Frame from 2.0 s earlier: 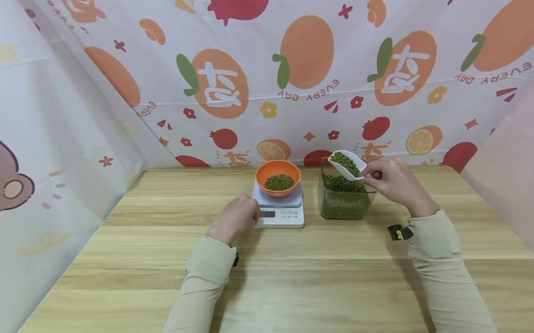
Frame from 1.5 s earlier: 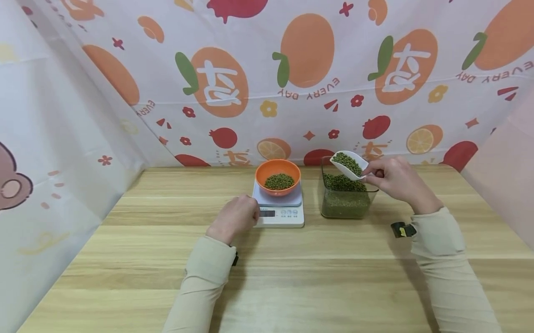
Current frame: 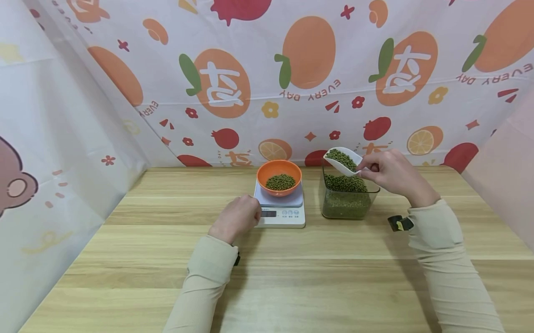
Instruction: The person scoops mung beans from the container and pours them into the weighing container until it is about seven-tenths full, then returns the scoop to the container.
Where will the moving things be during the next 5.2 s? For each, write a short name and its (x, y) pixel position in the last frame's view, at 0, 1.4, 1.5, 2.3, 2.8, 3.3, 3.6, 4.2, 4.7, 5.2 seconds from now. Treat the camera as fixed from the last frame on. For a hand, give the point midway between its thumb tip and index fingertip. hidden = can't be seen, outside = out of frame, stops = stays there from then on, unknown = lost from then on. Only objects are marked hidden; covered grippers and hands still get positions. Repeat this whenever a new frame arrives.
white plastic scoop: (344, 161) (326, 158) (325, 158) (316, 158) (309, 159) (305, 160) (301, 162) (296, 168) (294, 169) (296, 164)
right hand: (346, 173) (328, 169) (327, 169) (316, 169) (308, 167) (304, 167) (299, 168) (292, 172) (291, 171) (290, 164)

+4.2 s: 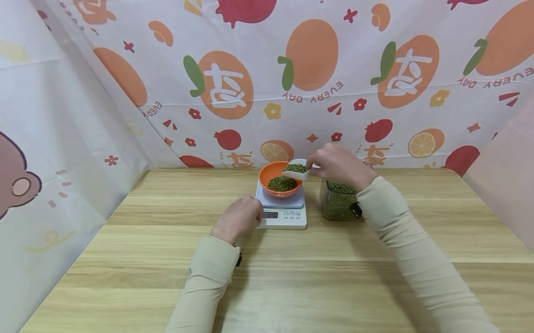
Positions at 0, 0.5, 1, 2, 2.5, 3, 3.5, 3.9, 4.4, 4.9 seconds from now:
white plastic scoop: (298, 169) (296, 170) (298, 165) (299, 155) (298, 152) (299, 154) (299, 154) (303, 149) (309, 149) (317, 146)
right hand: (295, 173) (293, 171) (292, 165) (296, 150) (296, 147) (297, 150) (298, 154) (300, 149) (308, 151) (319, 151)

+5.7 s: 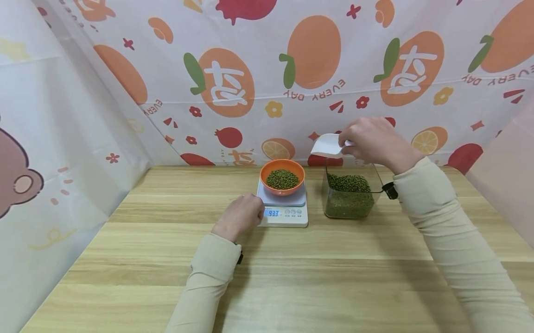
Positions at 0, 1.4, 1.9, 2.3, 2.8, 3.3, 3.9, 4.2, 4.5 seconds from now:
white plastic scoop: (328, 146) (347, 155) (350, 161) (350, 164) (354, 173) (355, 176) (356, 182) (357, 184) (358, 187)
right hand: (329, 150) (347, 157) (350, 161) (350, 164) (352, 170) (353, 172) (353, 177) stops

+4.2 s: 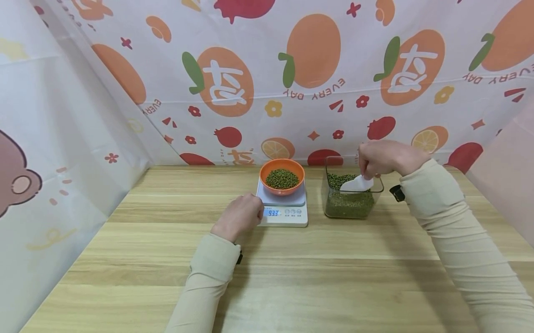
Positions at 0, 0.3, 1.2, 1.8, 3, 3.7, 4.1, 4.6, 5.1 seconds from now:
white plastic scoop: (357, 184) (358, 187) (357, 191) (351, 195) (340, 193) (339, 191) (339, 190) (338, 188) (338, 184)
right hand: (353, 178) (353, 180) (352, 183) (350, 182) (337, 189) (333, 190) (335, 190) stops

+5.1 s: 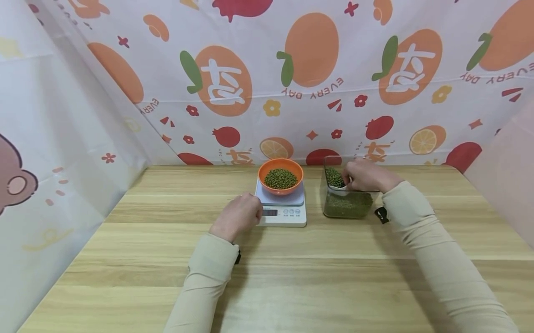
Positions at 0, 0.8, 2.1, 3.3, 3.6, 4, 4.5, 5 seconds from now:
white plastic scoop: (337, 183) (339, 178) (342, 176) (350, 172) (351, 166) (352, 165) (357, 165) (352, 161)
right hand: (336, 187) (337, 184) (342, 183) (351, 184) (353, 180) (354, 178) (358, 179) (355, 174)

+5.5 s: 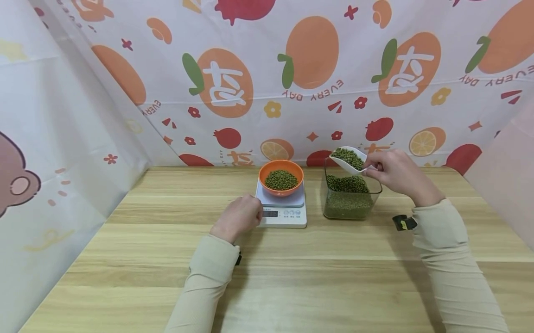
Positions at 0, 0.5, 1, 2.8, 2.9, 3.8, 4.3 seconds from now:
white plastic scoop: (350, 159) (347, 158) (341, 156) hidden (321, 156) (311, 158) (306, 159)

